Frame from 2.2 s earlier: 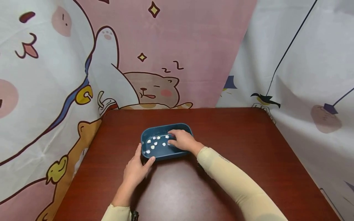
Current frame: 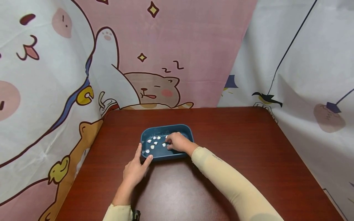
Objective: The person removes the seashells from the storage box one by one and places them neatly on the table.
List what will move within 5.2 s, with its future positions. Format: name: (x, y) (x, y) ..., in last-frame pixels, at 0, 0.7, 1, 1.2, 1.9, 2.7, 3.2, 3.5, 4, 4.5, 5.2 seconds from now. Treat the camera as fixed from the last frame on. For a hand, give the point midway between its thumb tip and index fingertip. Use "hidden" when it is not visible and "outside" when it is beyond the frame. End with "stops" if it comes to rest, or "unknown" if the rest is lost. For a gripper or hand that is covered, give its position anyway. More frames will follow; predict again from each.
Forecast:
small lavender seashell: hidden (166, 144) (167, 144) (167, 144) (167, 144) (181, 123) (190, 127) (192, 128) hidden hidden hidden
right hand: (169, 145) (170, 145) (169, 146) (167, 146) (170, 145) (184, 124) (194, 128) stops

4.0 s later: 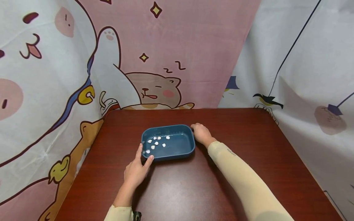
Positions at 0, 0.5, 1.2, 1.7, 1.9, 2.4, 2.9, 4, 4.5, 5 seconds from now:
right hand: (195, 131) (195, 130) (195, 129) (194, 128) (194, 128) (194, 130) (188, 123) (176, 152) stops

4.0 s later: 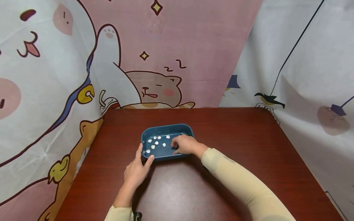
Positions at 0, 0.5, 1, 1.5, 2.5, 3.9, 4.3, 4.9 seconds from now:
small white seashell: (164, 145) (164, 145) (164, 145) (164, 145) (164, 145) (164, 146) (168, 145) (202, 133)
right hand: (176, 151) (178, 152) (177, 151) (176, 151) (174, 146) (168, 149) (173, 144) (206, 135)

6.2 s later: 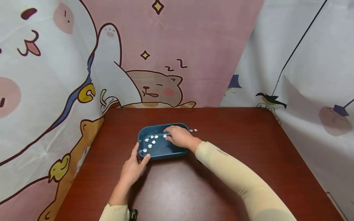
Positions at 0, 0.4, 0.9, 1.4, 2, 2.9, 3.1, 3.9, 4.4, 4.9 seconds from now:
small white seashell: (165, 136) (163, 137) (165, 139) (167, 141) (169, 144) (171, 147) (175, 138) (211, 133) (200, 131) (200, 130)
right hand: (169, 135) (166, 137) (169, 140) (170, 141) (173, 144) (174, 147) (178, 139) (216, 134) (205, 132) (203, 117)

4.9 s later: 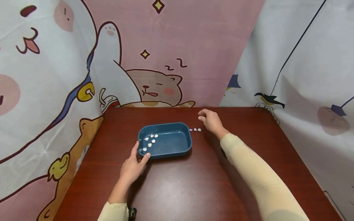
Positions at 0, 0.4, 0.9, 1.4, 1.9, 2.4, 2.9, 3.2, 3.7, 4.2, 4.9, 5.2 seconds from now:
small white seashell: (153, 141) (153, 141) (153, 141) (153, 141) (153, 141) (153, 141) (152, 142) (155, 140) (160, 138) (165, 135) (203, 132) (203, 131)
right hand: (202, 117) (198, 122) (201, 129) (201, 131) (205, 125) (175, 130) (153, 143) (157, 141) (166, 147) (169, 134) (207, 133) (207, 132)

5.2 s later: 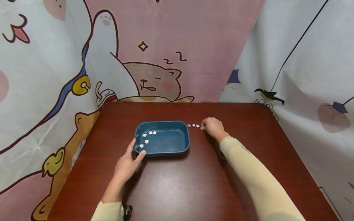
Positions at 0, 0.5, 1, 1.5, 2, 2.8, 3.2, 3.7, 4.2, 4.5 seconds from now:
small white seashell: (142, 145) (142, 145) (142, 145) (142, 145) (171, 138) (213, 126) (209, 128) stops
right hand: (205, 128) (206, 129) (203, 121) (147, 144) (146, 147) (217, 126) (212, 129) (210, 129) (196, 111) (157, 138)

